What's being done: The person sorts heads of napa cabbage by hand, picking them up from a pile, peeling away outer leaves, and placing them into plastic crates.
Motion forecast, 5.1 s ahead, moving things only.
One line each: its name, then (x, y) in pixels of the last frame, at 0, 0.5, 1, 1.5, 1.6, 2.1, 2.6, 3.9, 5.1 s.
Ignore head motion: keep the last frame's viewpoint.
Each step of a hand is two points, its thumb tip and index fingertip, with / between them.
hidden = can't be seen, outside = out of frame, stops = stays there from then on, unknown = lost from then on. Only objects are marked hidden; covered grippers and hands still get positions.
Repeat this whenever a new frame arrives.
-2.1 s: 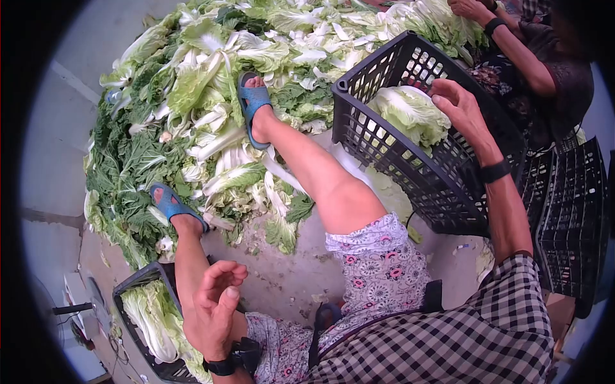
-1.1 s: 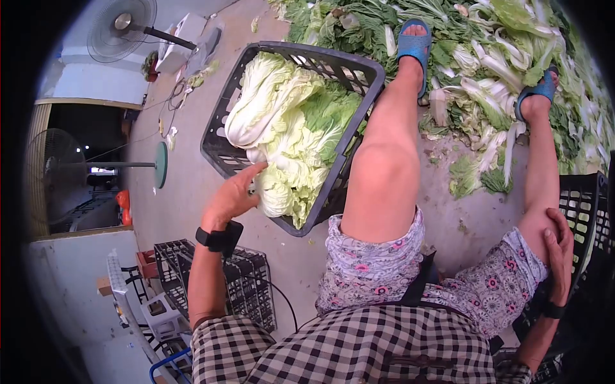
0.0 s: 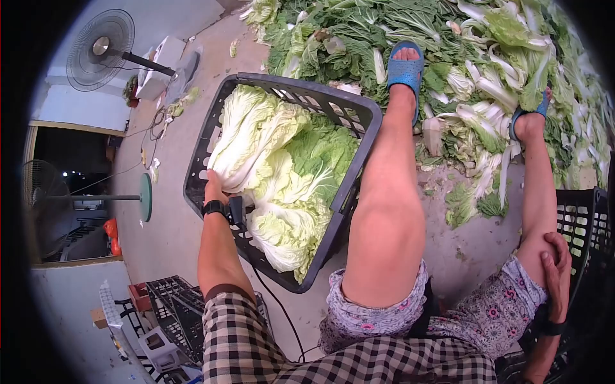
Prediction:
large pale napa cabbage: (248, 139) (245, 137) (209, 116) (561, 232) (559, 223) (541, 255) (532, 248) (518, 224) (584, 254)
left hand: (207, 168)/(222, 171) (201, 164)/(217, 157) (173, 145)/(147, 132) unknown

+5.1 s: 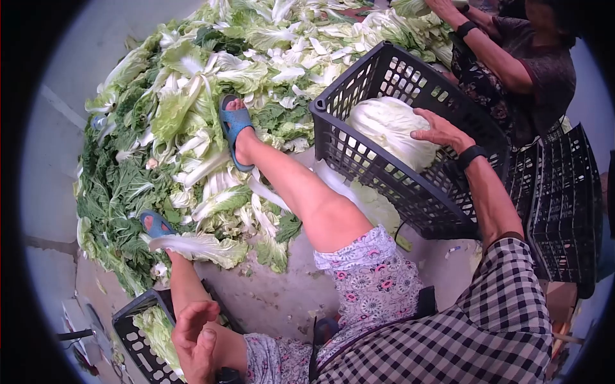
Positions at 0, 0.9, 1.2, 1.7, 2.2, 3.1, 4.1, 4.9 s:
large napa cabbage: (206, 383) (206, 383) (206, 383) (205, 378) (131, 377) (220, 300) (236, 314) (234, 283)
left hand: (210, 333)/(205, 304) (159, 378)/(148, 367) (166, 372)/(161, 367) (213, 382)/(184, 364) outside (186, 293)/(216, 265) (226, 339)/(182, 273) (249, 342)/(192, 297)
right hand: (413, 136)/(417, 108) (335, 235)/(320, 209) (317, 239)/(309, 212) (316, 236)/(309, 212) (317, 238)/(311, 212) (268, 303)/(218, 259) (273, 335)/(230, 254) (292, 321)/(249, 263)

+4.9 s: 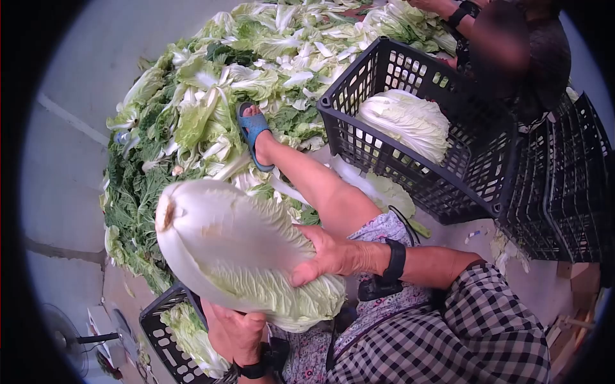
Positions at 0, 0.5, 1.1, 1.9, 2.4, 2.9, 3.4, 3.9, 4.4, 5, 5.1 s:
large napa cabbage: (248, 254) (486, 67) (430, 119) (429, 145) (402, 107) (402, 119) stops
left hand: (259, 311)/(213, 276) (229, 287)/(225, 264) (245, 283)/(241, 263) (253, 283)/(250, 265) (256, 286)/(251, 267) (259, 287)/(257, 269) (198, 345)/(191, 334) (253, 359)/(232, 350) unknown
right hand: (294, 284)/(262, 239) (494, 94)/(494, 71) (446, 132)/(445, 103) (443, 154)/(434, 127) (414, 116)/(414, 84) (435, 89)/(444, 68) (396, 171)/(394, 135) (410, 176)/(408, 144) stops

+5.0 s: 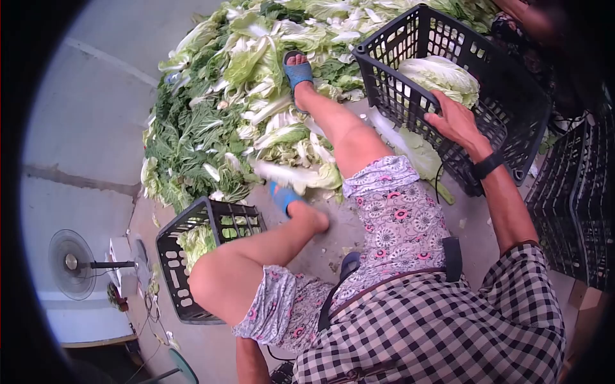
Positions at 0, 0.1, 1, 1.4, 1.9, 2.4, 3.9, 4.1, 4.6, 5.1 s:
right hand: (430, 117)/(434, 93) (429, 119)/(433, 95) (425, 112)/(431, 93) (424, 118)/(432, 92) (422, 118)/(430, 94) (421, 112)/(429, 89) (421, 119)/(430, 93) (419, 120)/(430, 93) (424, 120)/(433, 93) (418, 208)/(415, 176)

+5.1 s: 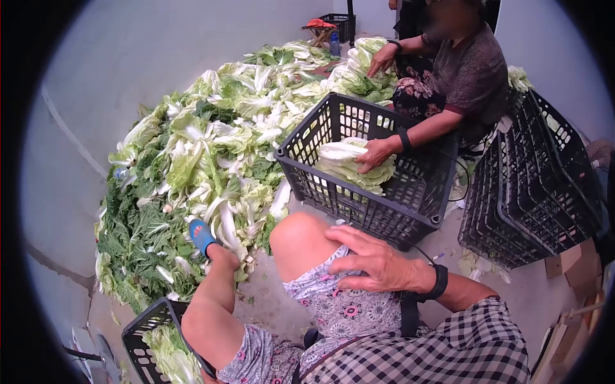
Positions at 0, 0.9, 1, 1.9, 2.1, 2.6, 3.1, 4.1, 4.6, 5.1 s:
small napa cabbage: (175, 357) (175, 357) (175, 357) (175, 357) (175, 357) (175, 357) (175, 357) (175, 357) (175, 357) (138, 345)
gray plastic crate: (163, 346) (163, 346) (163, 346) (163, 346) (163, 346) (163, 346) (163, 346) (166, 336) (153, 327) (161, 338)
left hand: (221, 369)/(207, 362) (219, 370)/(209, 363) (220, 369)/(212, 364) (220, 370)/(209, 364) (222, 372)/(211, 365) (219, 369)/(206, 364) (216, 368)/(209, 365) (210, 366)/(203, 365) (176, 314)/(170, 314) (162, 350)/(162, 351)
right hand: (342, 282)/(331, 260) (286, 195)/(285, 188) (269, 190)/(270, 186) (301, 213)/(287, 207) (291, 209)/(280, 204) (338, 306)/(285, 268) outside (291, 244)/(257, 231) (289, 252)/(269, 232) (285, 255)/(281, 231)

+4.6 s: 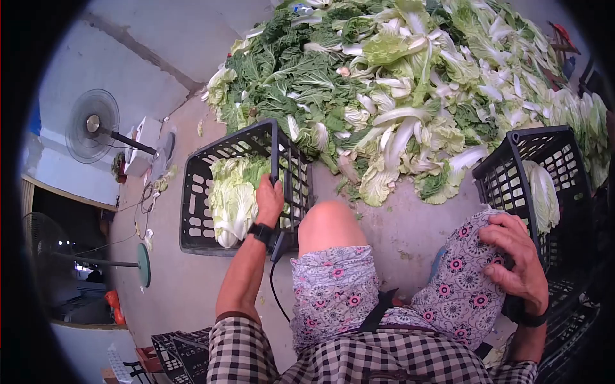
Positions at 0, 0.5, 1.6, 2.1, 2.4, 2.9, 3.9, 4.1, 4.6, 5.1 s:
small napa cabbage: (234, 209) (242, 211) (244, 158) (475, 191) (322, 203) (419, 147) (549, 196) (549, 196) hidden hidden
left hand: (279, 182)/(272, 177) (232, 204)/(230, 202) (202, 167)/(224, 153) (386, 253)/(367, 184) (346, 225)/(326, 181) (382, 252)/(369, 145) (272, 232)/(275, 222) (274, 230)/(278, 222) (254, 207)/(252, 210) (276, 219)/(258, 213)
right hand: (486, 275)/(489, 237) (488, 286)/(495, 246) (436, 271)/(449, 187) (501, 260)/(565, 176) (393, 282)/(451, 152) (489, 237)/(507, 145) (553, 201)/(567, 185) (536, 209)/(545, 189) (521, 204)/(528, 194) (521, 205)/(529, 197)

